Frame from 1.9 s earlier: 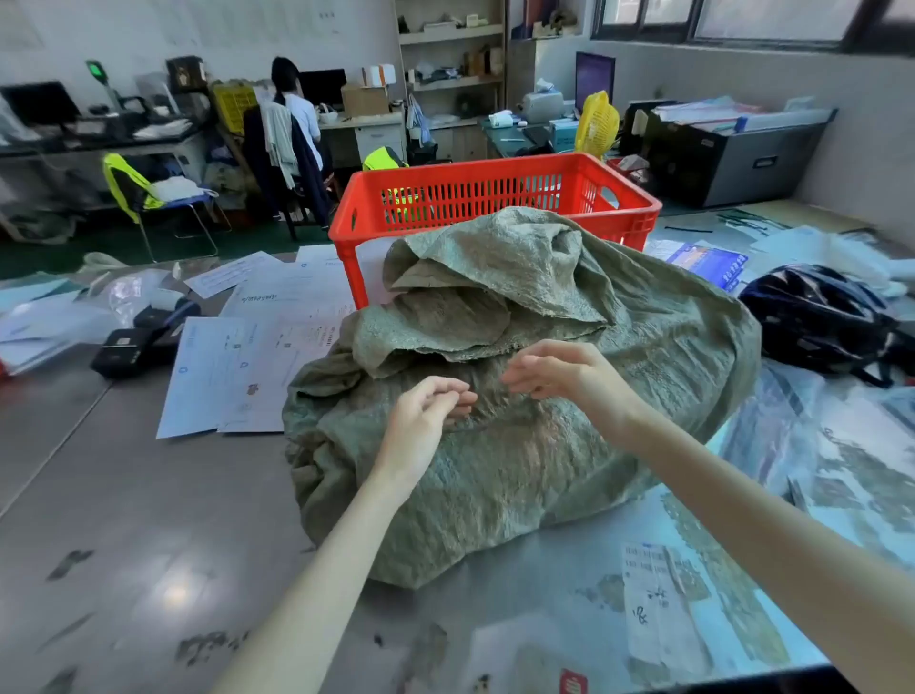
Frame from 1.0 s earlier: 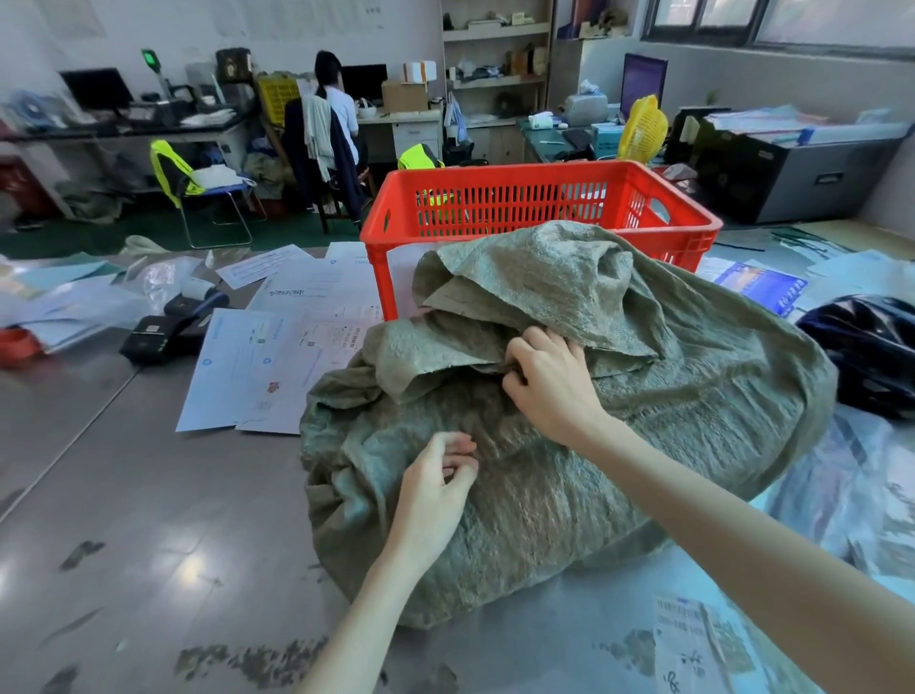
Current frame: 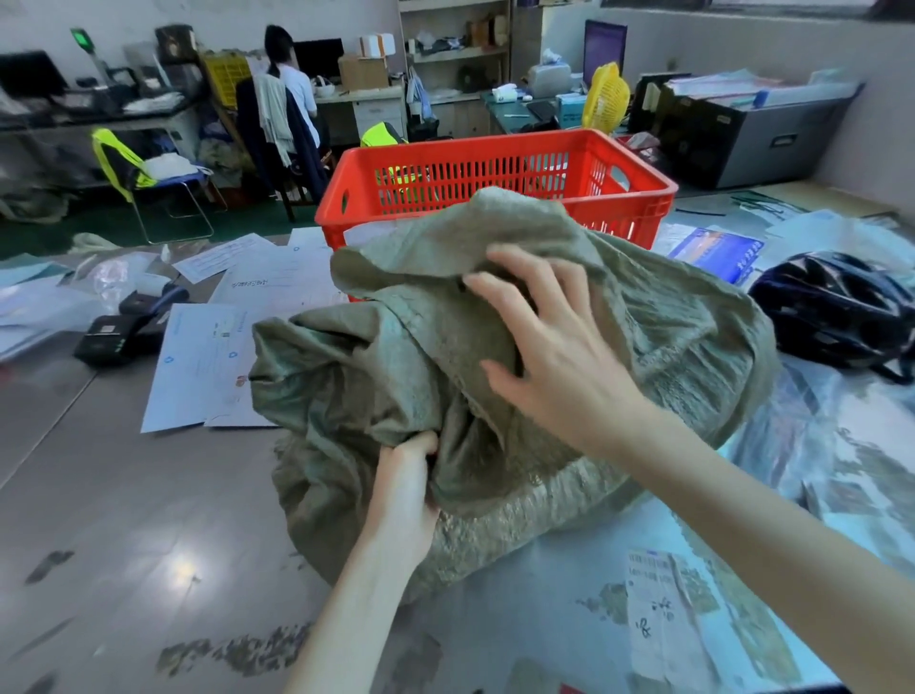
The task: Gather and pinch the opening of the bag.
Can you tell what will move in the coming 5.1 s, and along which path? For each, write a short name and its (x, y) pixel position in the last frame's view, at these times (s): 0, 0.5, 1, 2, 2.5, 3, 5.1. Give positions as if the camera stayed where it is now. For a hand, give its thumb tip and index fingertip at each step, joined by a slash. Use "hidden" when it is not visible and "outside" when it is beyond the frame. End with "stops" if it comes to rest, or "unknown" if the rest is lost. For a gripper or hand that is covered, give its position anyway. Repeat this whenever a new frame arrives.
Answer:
green woven sack: (508, 386) (494, 396) (507, 383) (518, 413) (534, 417) (544, 422) (546, 458)
left hand: (444, 439)/(452, 405) (442, 473)/(458, 432) (253, 344)/(295, 324) (460, 362)/(478, 342) (602, 420)/(589, 381) (520, 391)/(560, 365) (537, 430)/(532, 428)
right hand: (495, 363)/(479, 280) (603, 241)/(598, 225) (716, 255)/(710, 241) (660, 325)/(643, 276) (530, 342)/(520, 276) (570, 327)/(572, 321) (543, 453)/(555, 429)

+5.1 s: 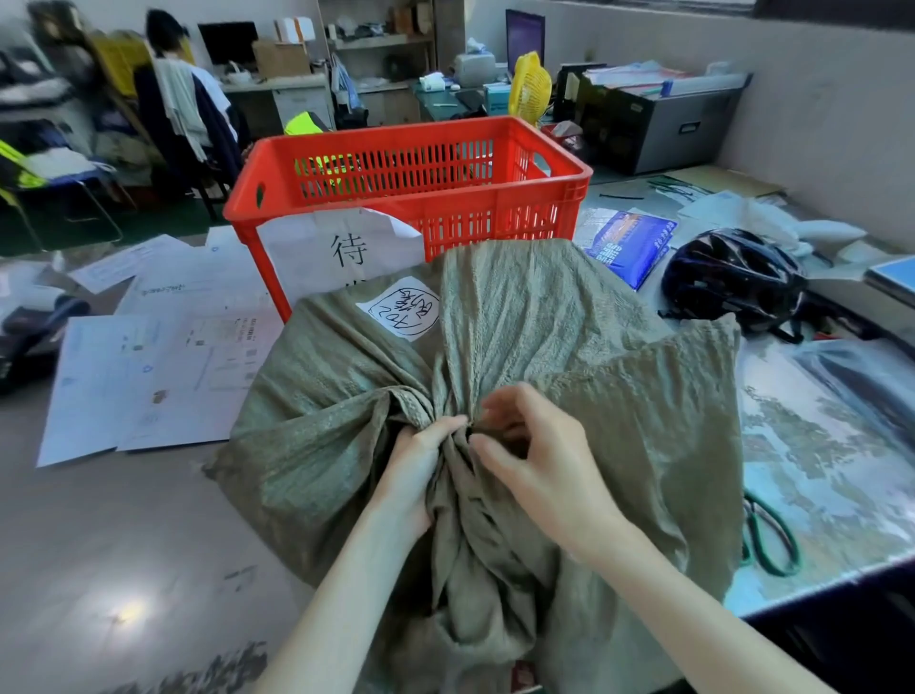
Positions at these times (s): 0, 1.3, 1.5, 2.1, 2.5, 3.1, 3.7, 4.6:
green woven sack: (479, 444) (467, 441) (467, 440) (454, 446) stops
left hand: (470, 417)/(468, 415) (482, 436)/(489, 419) (486, 431)/(494, 421) (488, 397)/(523, 422) (499, 440)/(510, 431) (492, 409)/(499, 424) (503, 447)/(513, 455) (525, 427)/(535, 449)
right hand: (472, 439)/(482, 414) (548, 406)/(559, 369) (564, 397)/(589, 364) (498, 506)/(501, 496) (511, 490)/(495, 476) (466, 526)/(496, 431) (483, 463)/(497, 436) (473, 501)/(478, 501)

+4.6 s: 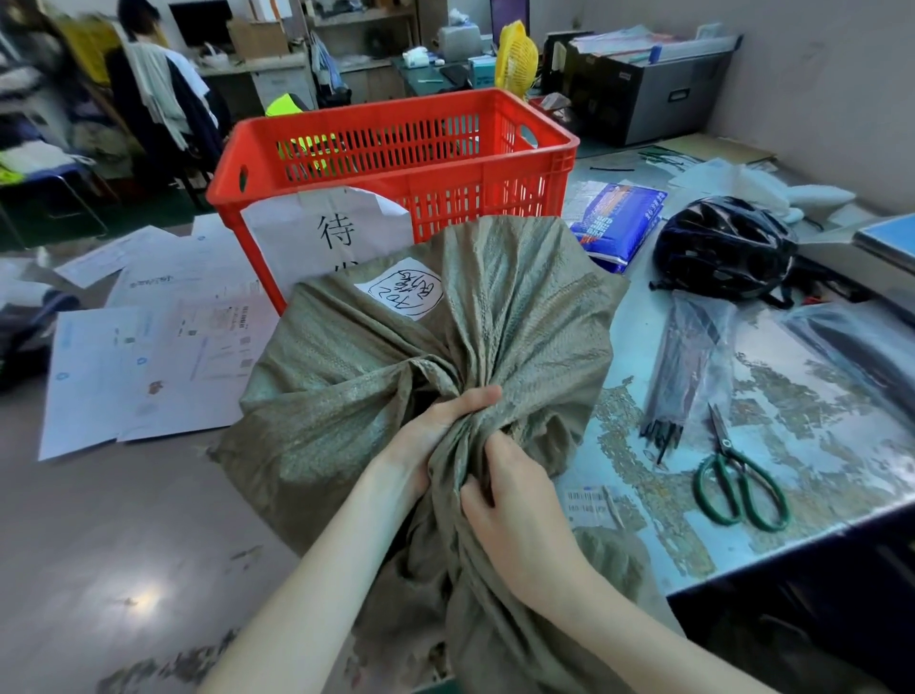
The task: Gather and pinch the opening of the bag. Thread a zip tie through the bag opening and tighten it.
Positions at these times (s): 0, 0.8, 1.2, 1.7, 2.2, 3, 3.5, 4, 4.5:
black zip tie: hidden hidden hidden hidden hidden hidden hidden (521, 422) (565, 428)
left hand: (516, 395)/(528, 418) (518, 402)/(522, 402) (521, 412)/(522, 391) (512, 423)/(520, 416) (528, 427)/(522, 432) (518, 437)/(519, 431) (520, 429)/(518, 433) (515, 423)/(529, 409) (520, 420)/(516, 398)
right hand: (468, 469)/(473, 468) (489, 505)/(504, 465) (483, 517)/(479, 518) (490, 518)/(490, 503) (601, 449)/(596, 447) (665, 456)/(651, 448) (629, 437)/(601, 436) (547, 421)/(512, 399) (587, 430)/(573, 444)

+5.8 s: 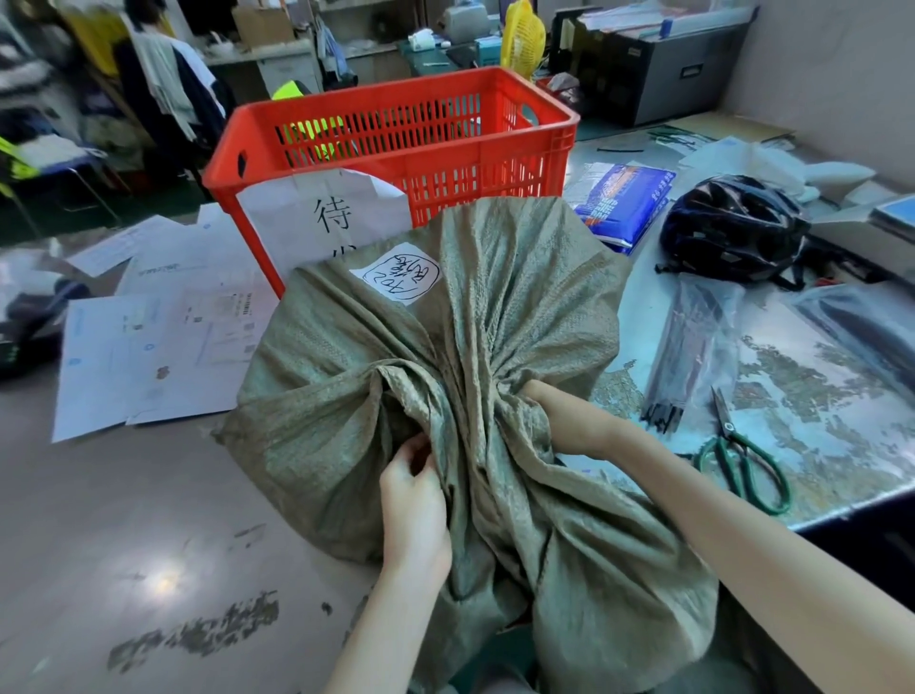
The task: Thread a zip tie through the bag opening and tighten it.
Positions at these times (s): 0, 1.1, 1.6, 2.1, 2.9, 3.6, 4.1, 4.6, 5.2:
black zip tie: hidden (554, 385) (565, 328) (483, 265) (458, 288) (457, 292) (456, 295) (455, 299) (452, 310)
left hand: (442, 444)/(450, 427) (330, 401)/(329, 396) (383, 349)/(380, 347) (412, 311)/(417, 317) (434, 300)/(434, 306) (435, 307)/(436, 311) (433, 309)/(438, 313) stops
right hand: (535, 425)/(532, 437) (589, 380)/(570, 368) (561, 328)/(567, 339) (485, 278)/(492, 288) (476, 287)/(466, 296) (480, 287)/(467, 298) (478, 288)/(466, 301) (477, 290)/(467, 303) (473, 297)/(470, 317)

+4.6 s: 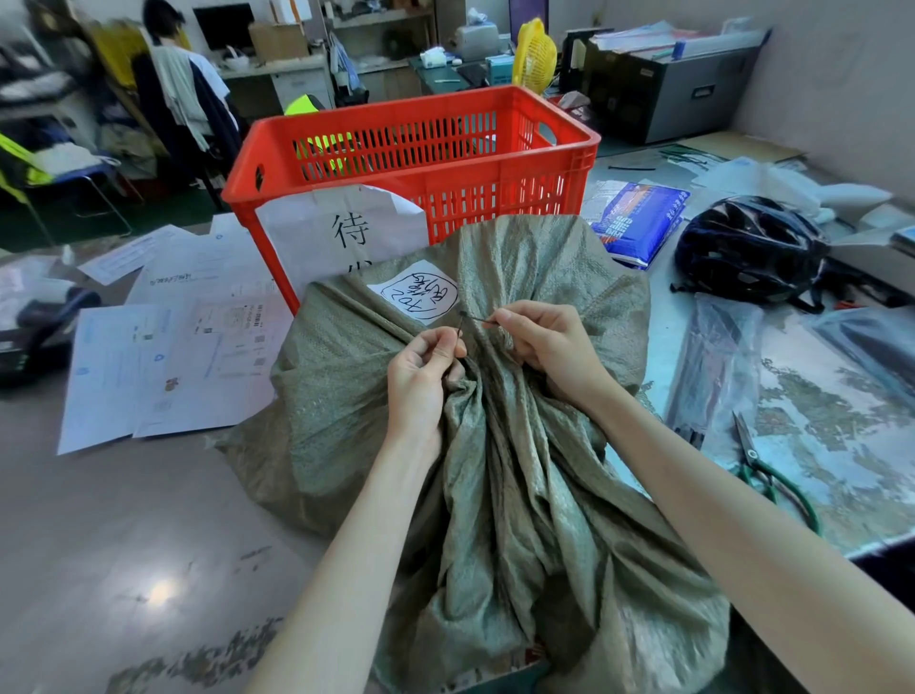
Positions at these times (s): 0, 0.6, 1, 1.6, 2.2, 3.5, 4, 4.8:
black zip tie: (478, 321) (474, 332) (472, 341) (472, 311) (468, 327) (465, 335) (475, 349) (489, 335)
left hand: (451, 333)/(458, 336) (449, 334)/(455, 339) (451, 335)/(460, 334) (449, 349)/(451, 350) (452, 345)/(458, 348) (451, 345)/(455, 348) (454, 347)/(460, 347) (481, 346)/(480, 347)
right hand: (500, 311)/(490, 325) (497, 319)/(492, 339) (487, 328)/(487, 347) (483, 310)/(479, 313) (486, 313)/(475, 328) (476, 322)/(475, 343) (478, 320)/(478, 328) (508, 286)/(512, 285)

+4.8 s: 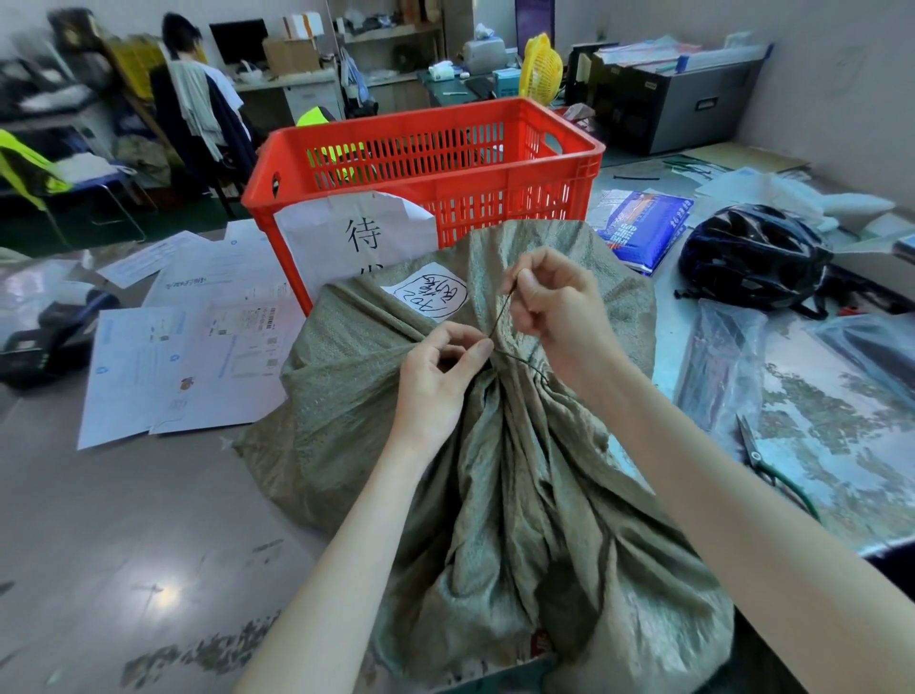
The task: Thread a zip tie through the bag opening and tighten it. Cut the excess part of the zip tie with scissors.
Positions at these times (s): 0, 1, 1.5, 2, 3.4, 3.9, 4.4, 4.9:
black zip tie: (497, 332) (525, 282) (478, 286) (406, 308) (405, 314) (392, 331) (401, 335) (402, 318)
green-handled scissors: (761, 469) (761, 469) (761, 469) (761, 469) (759, 447) (677, 330) (560, 395) (513, 469)
left hand: (490, 343)/(489, 344) (495, 371)/(494, 373) (489, 371)/(490, 388) (474, 381)/(482, 395) (475, 384)/(480, 396) (466, 379)/(484, 388) (398, 327)/(408, 334) (371, 291)/(377, 293)
right hand: (516, 286)/(520, 283) (619, 147)/(620, 140) (583, 238)/(587, 216) (700, 377)/(698, 367) (739, 461)/(786, 451) (613, 351)/(645, 328) (541, 382)/(479, 396) (528, 415)/(450, 469)

